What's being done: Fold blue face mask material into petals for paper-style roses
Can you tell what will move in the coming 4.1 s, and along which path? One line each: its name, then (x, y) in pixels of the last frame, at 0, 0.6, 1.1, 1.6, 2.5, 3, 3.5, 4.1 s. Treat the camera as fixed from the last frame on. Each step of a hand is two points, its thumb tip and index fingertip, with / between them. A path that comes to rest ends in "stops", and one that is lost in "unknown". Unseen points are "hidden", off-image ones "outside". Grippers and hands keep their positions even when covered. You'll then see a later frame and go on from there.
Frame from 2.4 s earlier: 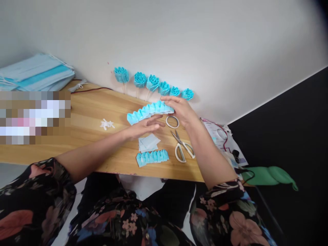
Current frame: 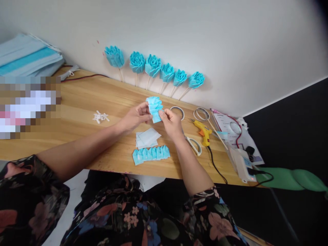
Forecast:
pleated blue mask petal strip: (154, 108) (151, 102) (154, 107) (153, 104) (155, 108) (157, 114) (158, 112) (159, 118)
left hand: (155, 118)/(157, 107) (153, 111)/(152, 103) (156, 118)/(157, 107) (155, 114)/(154, 108) (155, 111)/(151, 113) (155, 111)/(151, 114) (157, 113)/(154, 114) (158, 116)/(152, 120)
right hand: (159, 110)/(164, 121) (158, 112)/(157, 120) (160, 110)/(160, 118) (162, 109)/(161, 118) (163, 108)/(158, 112) (160, 110)/(159, 116) (160, 111)/(159, 114) (159, 111)/(162, 118)

